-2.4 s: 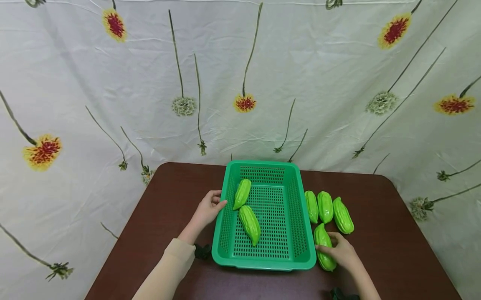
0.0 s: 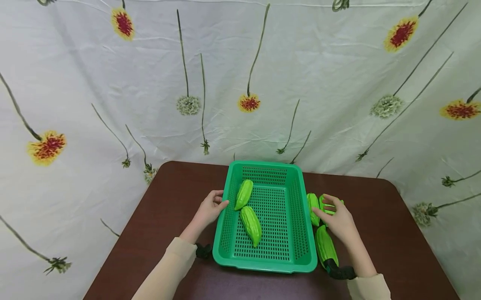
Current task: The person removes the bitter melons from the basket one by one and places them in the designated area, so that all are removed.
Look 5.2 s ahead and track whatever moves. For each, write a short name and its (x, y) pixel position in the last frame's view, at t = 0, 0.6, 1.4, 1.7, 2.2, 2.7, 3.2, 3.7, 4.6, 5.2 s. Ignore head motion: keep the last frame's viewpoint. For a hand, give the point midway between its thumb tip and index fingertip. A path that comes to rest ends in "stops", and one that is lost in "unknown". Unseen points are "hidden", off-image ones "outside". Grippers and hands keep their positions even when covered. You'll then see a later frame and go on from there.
green bitter melon: (252, 226) (252, 226) (252, 226) (252, 226) (252, 226) (252, 226) (252, 226) (251, 224) (256, 209) (271, 200)
right hand: (308, 201) (274, 190) (245, 199) (240, 203) (237, 210) (238, 217) (238, 218) (238, 217) (244, 201) (261, 191)

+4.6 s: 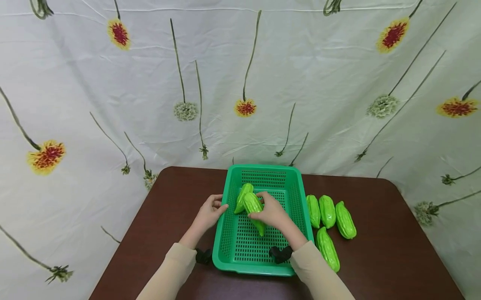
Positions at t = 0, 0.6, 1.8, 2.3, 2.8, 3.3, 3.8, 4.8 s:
green bitter melon: (255, 212) (269, 202) (318, 207) (331, 220) (341, 239) (341, 247) (341, 250) (339, 251)
right hand: (243, 205) (259, 194) (308, 198) (324, 212) (331, 229) (332, 235) (333, 239) (332, 241)

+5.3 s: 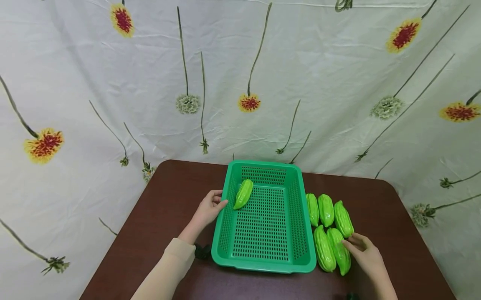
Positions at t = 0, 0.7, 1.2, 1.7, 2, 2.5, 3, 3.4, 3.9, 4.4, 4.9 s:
right hand: (337, 234) (321, 205) (301, 191) (278, 185) (266, 183) (256, 183) (246, 184) (239, 188) (237, 193) (236, 196) (235, 197)

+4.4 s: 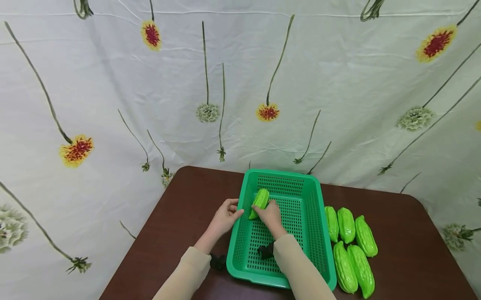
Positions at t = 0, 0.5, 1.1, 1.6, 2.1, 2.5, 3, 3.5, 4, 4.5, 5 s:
green bitter melon: (259, 203) (260, 203) (265, 201) (273, 198) (291, 196) (309, 200) (332, 212) (354, 224) (369, 239) (384, 261) (383, 273)
right hand: (251, 204) (251, 206) (256, 202) (266, 199) (285, 197) (303, 202) (326, 212) (348, 225) (362, 240) (376, 260) (375, 271)

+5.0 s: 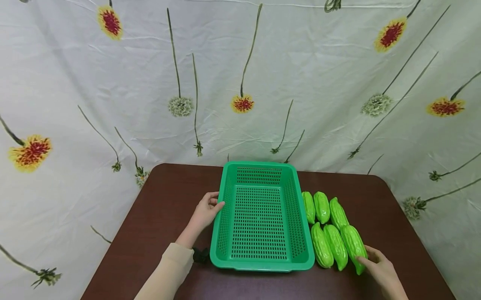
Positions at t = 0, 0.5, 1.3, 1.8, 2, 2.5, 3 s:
right hand: (347, 248) (347, 253) (346, 258) (348, 257) (350, 255) (354, 238) (333, 218)

